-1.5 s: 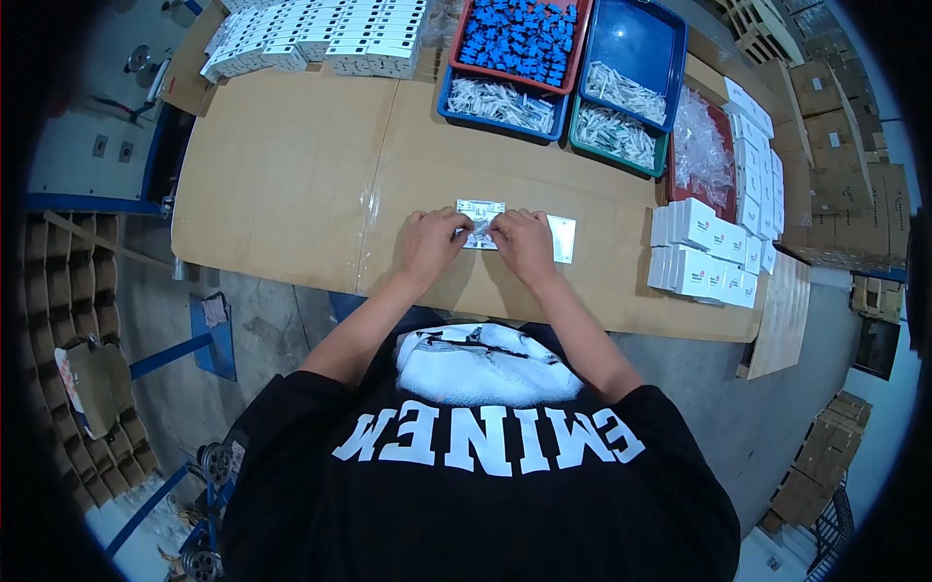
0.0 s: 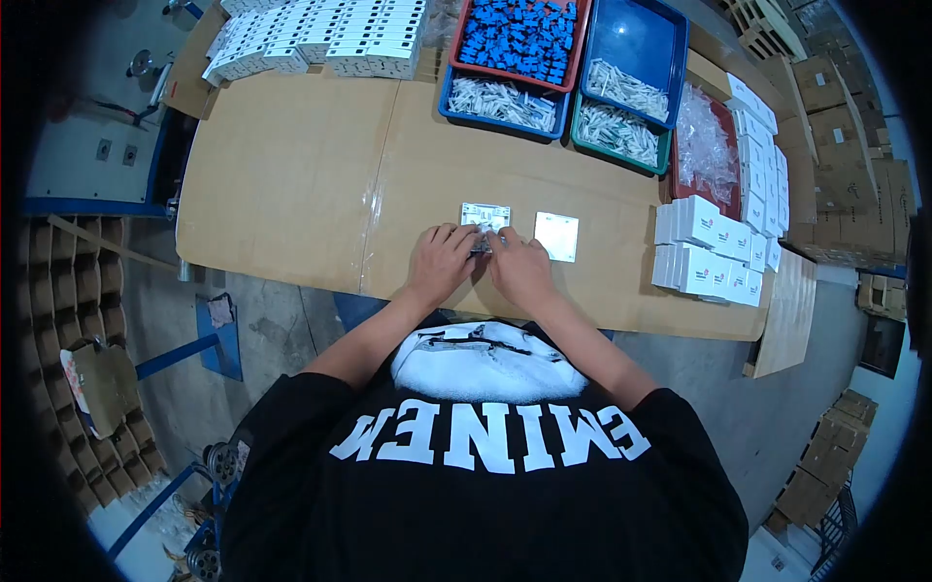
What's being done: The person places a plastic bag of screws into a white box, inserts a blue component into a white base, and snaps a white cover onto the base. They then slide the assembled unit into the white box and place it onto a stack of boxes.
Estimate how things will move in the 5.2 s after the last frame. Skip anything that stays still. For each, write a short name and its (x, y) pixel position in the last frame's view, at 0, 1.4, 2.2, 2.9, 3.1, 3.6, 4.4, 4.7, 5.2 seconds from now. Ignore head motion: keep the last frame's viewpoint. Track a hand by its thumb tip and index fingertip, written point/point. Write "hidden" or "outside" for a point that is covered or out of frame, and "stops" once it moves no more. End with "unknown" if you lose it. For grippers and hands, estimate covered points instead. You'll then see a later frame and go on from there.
small blue component: hidden hidden outside (536, 183) (516, 229) (490, 203) (464, 201) stops
left hand: (475, 258)/(478, 238) (479, 242)/(466, 190) (478, 244)/(462, 190) (477, 256)/(461, 200) (479, 257)/(460, 202) (477, 250)/(458, 198) stops
right hand: (495, 262)/(491, 233) (530, 58)/(530, 51) outside (544, 196)/(542, 174) (524, 234)/(521, 222) (509, 204)/(498, 202) (471, 216)/(472, 201) (471, 220)/(472, 206) (553, 252)/(584, 242)

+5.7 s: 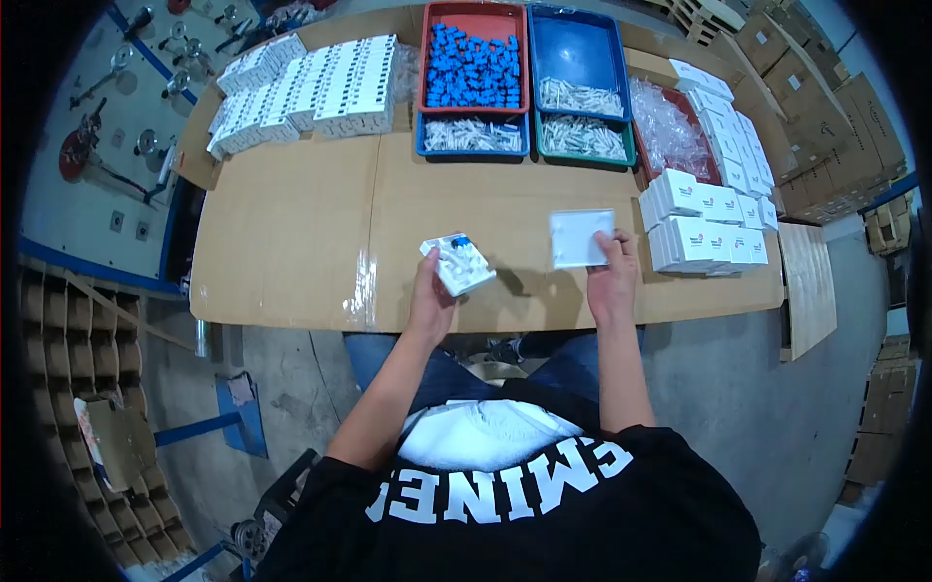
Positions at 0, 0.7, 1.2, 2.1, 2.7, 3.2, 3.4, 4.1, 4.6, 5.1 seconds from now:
white square plastic base: (460, 265) (486, 309) (468, 319) (468, 323) (468, 325) (488, 301) (497, 292) (497, 320) stops
white square cover with logo: (581, 239) (523, 284) (480, 320) (482, 324) (482, 325) (484, 297) (490, 295) (494, 333) stops
small blue component: (460, 242) (502, 295) hidden hidden hidden hidden hidden hidden hidden hidden
small clear bag of screws: (457, 269) (481, 314) hidden hidden hidden hidden hidden hidden hidden hidden
left hand: (430, 250)/(456, 238) (451, 293)/(496, 285) (449, 298)/(483, 294) (453, 303)/(482, 296) (451, 305)/(479, 298) (459, 302)/(479, 294) (477, 313)/(476, 293) (481, 342)/(475, 312) (486, 344)/(481, 309) (490, 343)/(487, 311)
right hand: (604, 235)/(611, 232) (508, 309)/(522, 249) (471, 359)/(467, 305) (473, 361)/(468, 307) (475, 359)/(464, 314) (481, 331)/(511, 254) (500, 315)/(506, 278) (497, 344)/(501, 319) (503, 341)/(501, 313) (489, 348)/(489, 314)

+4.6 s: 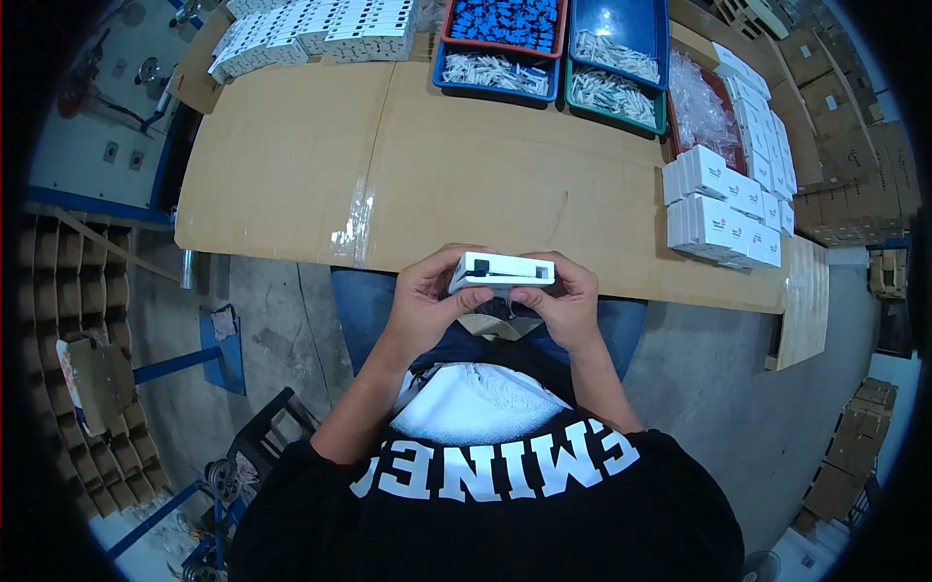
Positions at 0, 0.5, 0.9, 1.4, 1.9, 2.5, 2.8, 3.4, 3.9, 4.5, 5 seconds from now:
white square plastic base: (504, 266) (500, 273) (501, 276) (502, 274) (504, 256) (499, 262) (500, 273) (481, 281) (478, 245) (439, 120) outside
white square cover with logo: (501, 282) (500, 284) (501, 289) (502, 284) (502, 273) (500, 255) (501, 263) (487, 273) (487, 240) (444, 108) outside
left hand: (489, 296)/(488, 254) (493, 295)/(494, 258) (495, 296)/(494, 260) (498, 294)/(494, 261) (483, 277)/(484, 244) (471, 247)/(488, 243) (458, 243)/(485, 247) (453, 245)/(480, 254) (506, 287)/(459, 206) (314, 169)/(299, 152) (311, 165)/(296, 151)
right hand: (508, 295)/(510, 262) (493, 300)/(498, 261) (489, 301)/(495, 259) (488, 298)/(494, 259) (515, 283)/(523, 258) (535, 244)/(539, 237) (536, 252)/(536, 249) (506, 279)/(495, 268) (489, 295)/(493, 254) (448, 135)/(459, 117) outside

